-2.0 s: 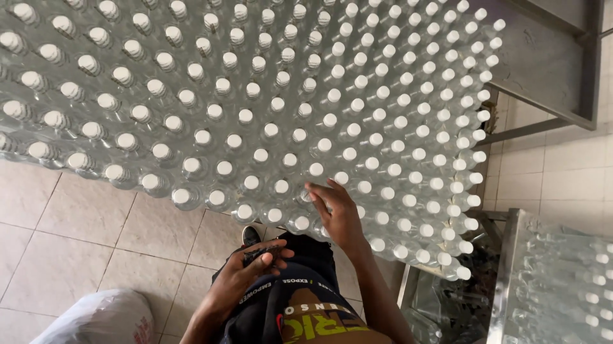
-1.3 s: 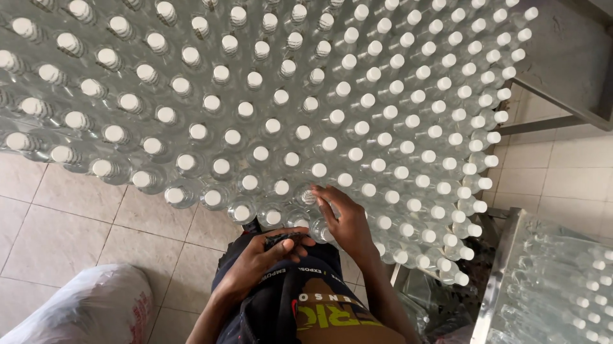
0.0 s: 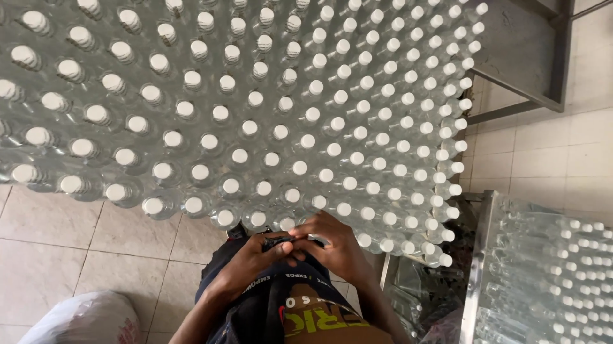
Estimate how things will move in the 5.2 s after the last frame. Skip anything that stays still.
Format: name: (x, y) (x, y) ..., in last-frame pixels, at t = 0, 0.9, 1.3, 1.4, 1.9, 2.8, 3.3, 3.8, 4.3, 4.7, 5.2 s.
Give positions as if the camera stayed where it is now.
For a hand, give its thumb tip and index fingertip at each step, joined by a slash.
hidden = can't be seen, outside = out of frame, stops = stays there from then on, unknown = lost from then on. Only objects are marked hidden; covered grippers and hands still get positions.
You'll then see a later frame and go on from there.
bunch of black-printed plastic cap seals: (277, 243) (288, 221) (290, 226) (291, 226) (293, 223) (296, 219) (283, 238) (257, 250) (261, 243) (261, 240) (272, 238)
clear plastic cap seal: hidden hidden hidden hidden hidden hidden (302, 231) (296, 166) (300, 167) (299, 169) hidden
left hand: (293, 244)/(304, 247) (298, 219)/(311, 213) (297, 220)/(309, 214) (300, 221)/(313, 215) (303, 219)/(316, 214) (302, 215)/(317, 208) (293, 236)/(308, 236) (263, 244)/(279, 229) (266, 238)/(283, 225) (266, 235)/(284, 223) (282, 239)/(296, 243)
right hand: (295, 242)/(292, 232) (333, 165)/(329, 155) (333, 185)/(326, 172) (328, 189)/(326, 175) (328, 184)/(327, 170) (323, 210)/(321, 190) (303, 231)/(304, 212) (299, 166)/(295, 156) (299, 176)/(304, 169) (298, 185)/(303, 157) (284, 240)/(279, 227)

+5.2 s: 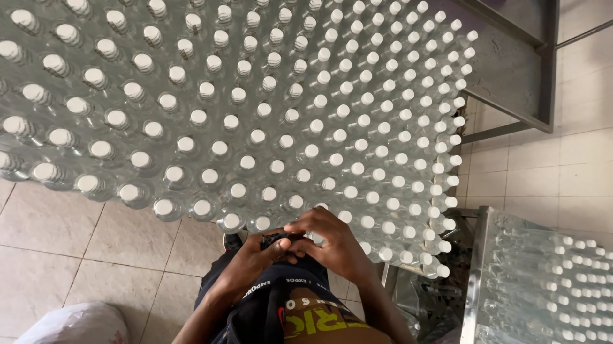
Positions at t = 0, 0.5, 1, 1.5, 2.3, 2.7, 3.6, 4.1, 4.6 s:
bunch of black-printed plastic cap seals: (279, 241) (282, 231) (275, 229) (278, 227) (288, 235) (279, 230) (281, 227) (277, 225) (290, 221)
clear plastic cap seal: hidden (316, 194) (338, 157) (337, 159) hidden hidden hidden hidden hidden
clear plastic cap seal: hidden hidden hidden hidden hidden (309, 161) (312, 149) (311, 147) hidden
left hand: (289, 242)/(301, 246) (291, 228)/(306, 221) (279, 220)/(295, 214) (281, 218)/(297, 213) (294, 225)/(311, 223) (284, 219)/(302, 213) (281, 216)/(299, 212) (279, 215)/(297, 211) (301, 218)/(315, 219)
right hand: (290, 242)/(286, 229) (324, 193)/(323, 184) (343, 159)/(339, 150) (335, 166)/(340, 141) (301, 224)/(298, 213) (311, 166)/(308, 154) (314, 159)/(315, 152) (312, 165)/(315, 152) (307, 216)/(311, 208)

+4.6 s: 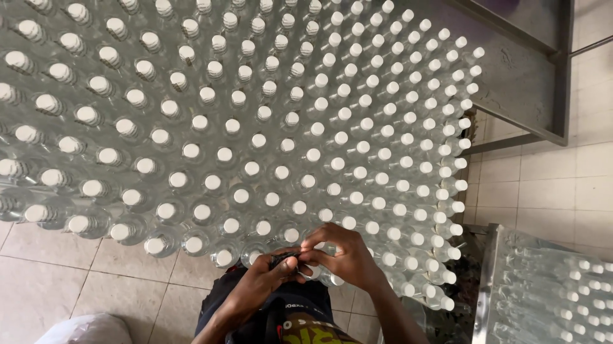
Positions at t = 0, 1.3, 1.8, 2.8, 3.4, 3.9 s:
bunch of black-printed plastic cap seals: (284, 260) (277, 257) (277, 254) (281, 268) (270, 267) (274, 262)
left hand: (294, 259)/(311, 256) (284, 250)/(300, 242) (282, 249)/(298, 242) (294, 269)/(310, 263) (273, 261)/(289, 247) (277, 255)/(293, 242)
right hand: (300, 257)/(305, 249) (340, 170)/(341, 153) (338, 170)/(333, 157) (299, 268)/(293, 258) (310, 142)/(305, 136) (316, 159)/(315, 150)

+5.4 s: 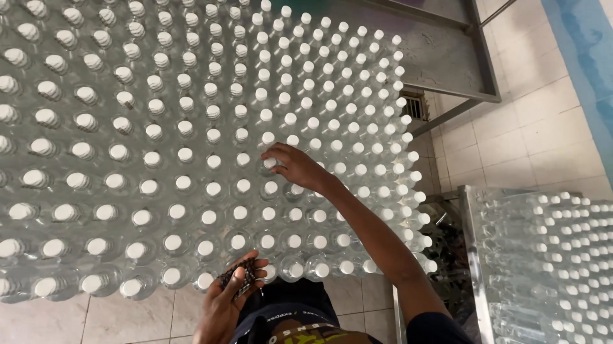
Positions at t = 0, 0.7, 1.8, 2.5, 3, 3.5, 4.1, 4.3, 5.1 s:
bunch of black-printed plastic cap seals: (239, 276) (245, 272) (258, 283) (259, 270) (242, 270) (239, 272) (251, 260) (252, 269) (232, 278)
clear plastic cap seal: hidden hidden hidden (283, 216) (290, 140) (292, 141) hidden hidden hidden
left hand: (240, 269)/(255, 255) (243, 265)/(257, 254) (265, 278)/(280, 265) (264, 264)/(277, 252) (244, 264)/(259, 250) (242, 265)/(257, 251) (255, 255)/(274, 248) (261, 263)/(279, 255) (232, 272)/(248, 255)
right hand: (272, 171)/(262, 158) (367, 121)/(368, 108) (271, 284)/(260, 269) (290, 211)/(285, 204) (294, 140)/(288, 133) (289, 148)/(286, 131) (261, 254)/(252, 243) (264, 264)/(256, 252) (260, 130)/(255, 124)

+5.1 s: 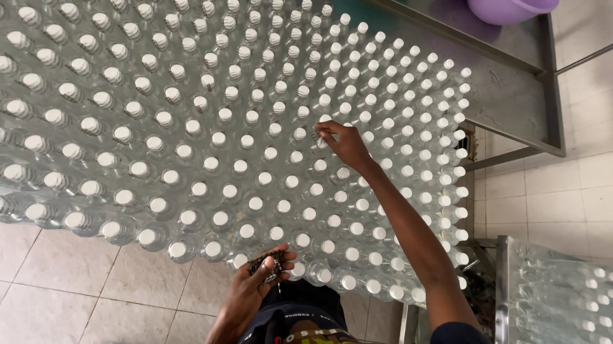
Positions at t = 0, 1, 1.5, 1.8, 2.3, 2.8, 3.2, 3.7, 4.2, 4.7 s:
bunch of black-printed plastic cap seals: (268, 265) (264, 260) (263, 263) (261, 265) (271, 317) (275, 321) (263, 296) (288, 262) (300, 265) (280, 262)
clear plastic cap seal: hidden hidden hidden hidden hidden (306, 288) (352, 128) stops
left hand: (271, 259)/(285, 248) (267, 254)/(281, 243) (265, 257)/(280, 244) (266, 259)/(281, 246) (284, 324)/(298, 312) (284, 321)/(299, 304) (269, 292)/(281, 276) (293, 256)/(302, 245) (308, 258)/(315, 245) (289, 254)/(298, 241)
right hand: (321, 133)/(317, 126) (327, 149)/(320, 134) (309, 136)/(292, 127) (311, 161)/(304, 150) (288, 327)/(280, 315) (315, 291)/(311, 284) (355, 122)/(353, 115) (351, 133)/(352, 125) (346, 136)/(343, 123) (344, 137)/(341, 123)

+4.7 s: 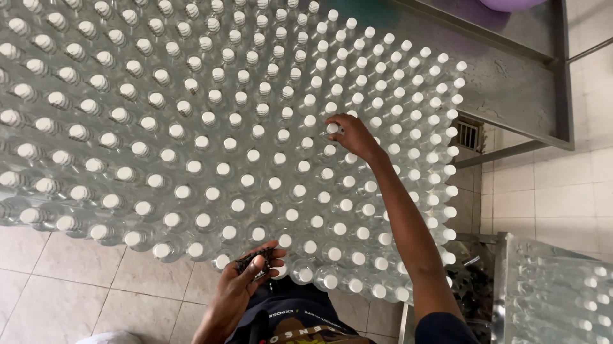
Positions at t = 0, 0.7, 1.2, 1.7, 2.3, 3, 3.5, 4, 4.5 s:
bunch of black-printed plastic cap seals: (255, 265) (231, 238) (248, 237) (238, 237) (242, 235) (256, 221) (261, 222) (245, 229) (244, 229)
clear plastic cap seal: hidden hidden hidden (305, 105) (310, 121) hidden hidden hidden hidden
clear plastic cap seal: hidden hidden hidden hidden hidden hidden (285, 181) (329, 101) (331, 105)
left hand: (262, 257)/(275, 244) (227, 223)/(255, 222) (256, 232)/(275, 238) (238, 227)/(258, 222) (242, 225)/(261, 220) (258, 209)/(280, 208) (265, 214)/(284, 215) (246, 220)/(264, 214) (248, 218)/(266, 214)
right hand: (328, 137)/(326, 123) (282, 190)/(281, 175) (262, 227)/(259, 216) (306, 104)/(302, 98) (308, 127)/(311, 112) (268, 209)/(266, 195) (291, 182)/(289, 175) (331, 97)/(329, 91) (329, 110)/(331, 94)

